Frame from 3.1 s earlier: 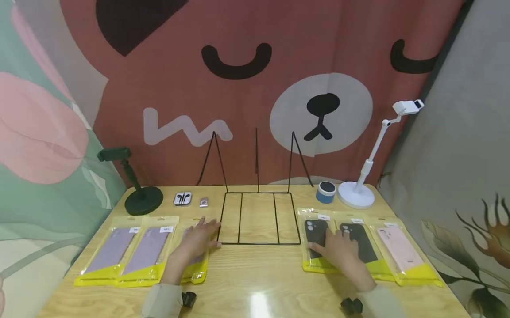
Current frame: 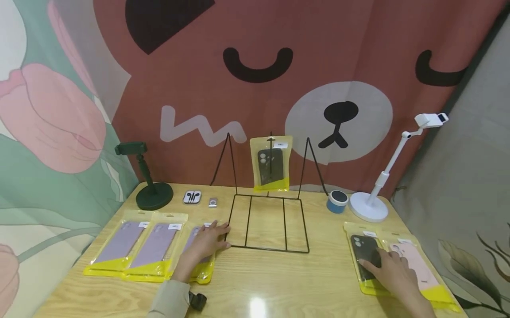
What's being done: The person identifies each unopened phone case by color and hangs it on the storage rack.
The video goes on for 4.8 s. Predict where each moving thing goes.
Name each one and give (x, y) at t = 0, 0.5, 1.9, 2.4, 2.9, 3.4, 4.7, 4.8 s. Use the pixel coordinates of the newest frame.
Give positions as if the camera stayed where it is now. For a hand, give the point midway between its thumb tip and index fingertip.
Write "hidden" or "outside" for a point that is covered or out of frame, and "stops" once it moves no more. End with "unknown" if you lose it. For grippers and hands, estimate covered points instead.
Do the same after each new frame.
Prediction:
black phone case in yellow pouch: (367, 257) (365, 258) (326, 254) (274, 214) (271, 212) (269, 212) (267, 178) (267, 178)
right hand: (372, 258) (365, 258) (327, 247) (283, 215) (278, 210) (276, 210) unknown

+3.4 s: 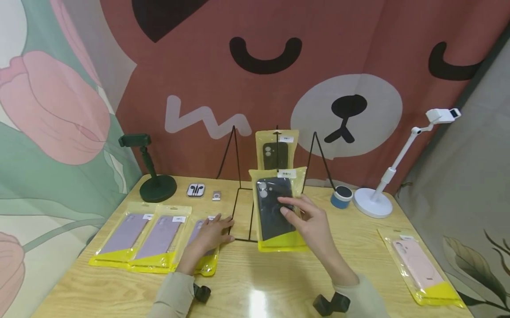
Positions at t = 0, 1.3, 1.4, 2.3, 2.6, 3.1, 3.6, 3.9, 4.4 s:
black phone case in yellow pouch: (277, 208) (274, 174) stops
pink phone case in yellow pouch: (418, 263) hidden hidden (373, 243) (363, 248) (335, 229) (319, 186) (314, 175) (313, 171)

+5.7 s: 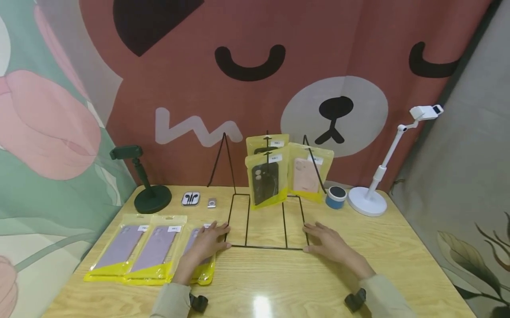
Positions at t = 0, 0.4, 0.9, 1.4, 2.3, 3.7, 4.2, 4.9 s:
purple phone case in yellow pouch: (120, 246) (120, 246) (120, 246) (120, 248) (117, 225) (202, 228) (205, 217) (221, 168)
left hand: (233, 237) (232, 237) (181, 231) (128, 243) (115, 219) (196, 222) (201, 211) (214, 167)

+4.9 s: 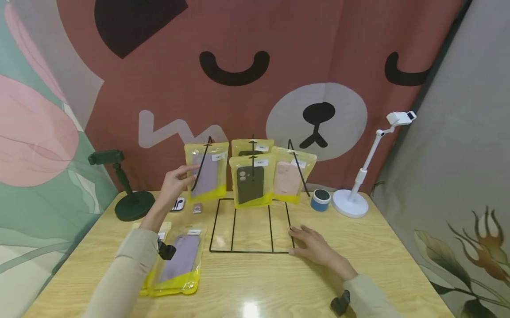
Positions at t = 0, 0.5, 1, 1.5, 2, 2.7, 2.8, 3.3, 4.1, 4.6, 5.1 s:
purple phone case in yellow pouch: (151, 250) (151, 250) (138, 258) (132, 256) (130, 241) (176, 238) (178, 235) (181, 231) (200, 191) (208, 180) (208, 180)
left hand: (200, 171) (181, 204) (147, 249) (132, 246) (131, 230) (167, 228) (171, 226) (173, 221) (194, 186) (190, 193) (197, 255)

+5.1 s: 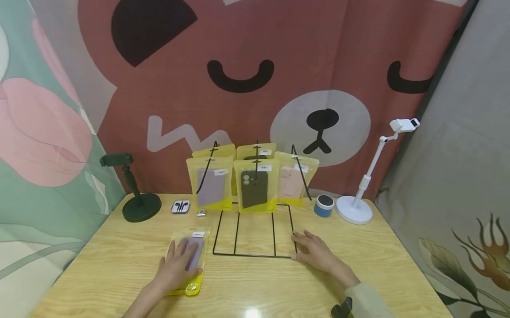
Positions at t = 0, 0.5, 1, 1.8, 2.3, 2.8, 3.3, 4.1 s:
purple phone case in yellow pouch: (186, 260) (181, 255) (176, 258) (169, 247) (174, 251) (179, 237) (182, 230) (201, 206)
left hand: (201, 257) (185, 253) (179, 254) (167, 244) (163, 252) (167, 241) (173, 232) (192, 211)

